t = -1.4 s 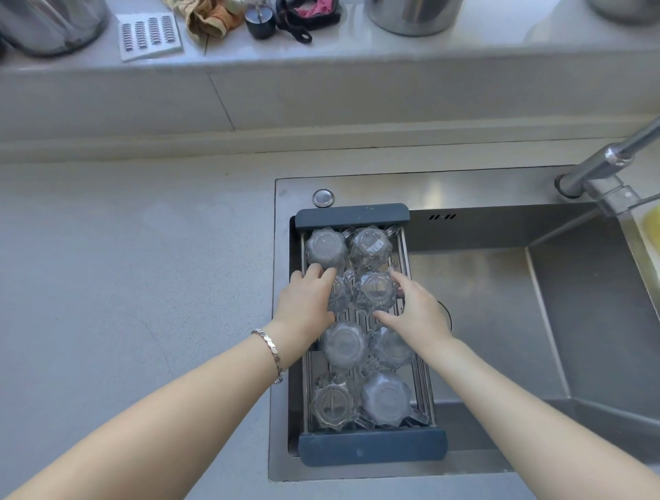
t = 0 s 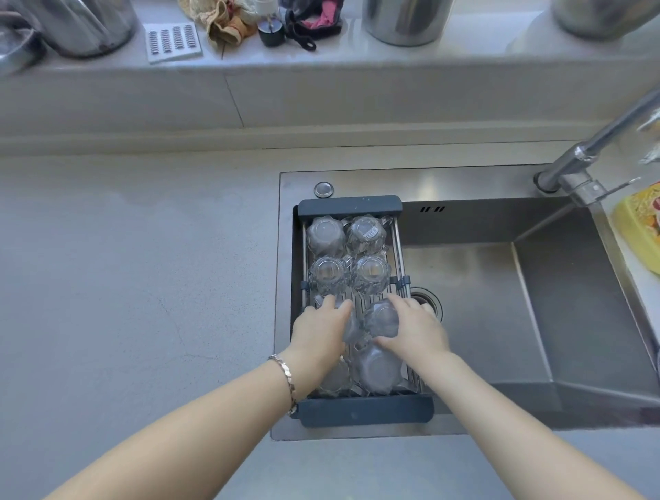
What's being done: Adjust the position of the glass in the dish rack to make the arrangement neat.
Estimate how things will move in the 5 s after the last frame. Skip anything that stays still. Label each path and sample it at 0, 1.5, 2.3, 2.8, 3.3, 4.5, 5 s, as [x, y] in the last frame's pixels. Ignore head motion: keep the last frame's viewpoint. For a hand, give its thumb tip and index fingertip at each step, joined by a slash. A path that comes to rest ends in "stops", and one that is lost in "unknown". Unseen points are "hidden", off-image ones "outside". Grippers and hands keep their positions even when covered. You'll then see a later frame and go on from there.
frosted-bottom glass mug: [383, 319] [419, 314] [383, 320] [370, 315] [379, 317] [373, 321] [373, 321]
wide frosted-bottom glass mug: [377, 368] [377, 368] [377, 368] [377, 368] [377, 368] [373, 368] [397, 368]
left hand: [338, 338]/[342, 303] [322, 332]/[347, 312] [322, 331]/[347, 311] [322, 332]/[348, 312] [324, 331]/[348, 311] [328, 390]/[340, 349] [333, 390]/[333, 348]
right hand: [371, 333]/[387, 287] [404, 312]/[435, 291] [369, 312]/[403, 305] [396, 326]/[358, 323] [365, 332]/[383, 291] [360, 393]/[375, 343] [400, 401]/[386, 344]

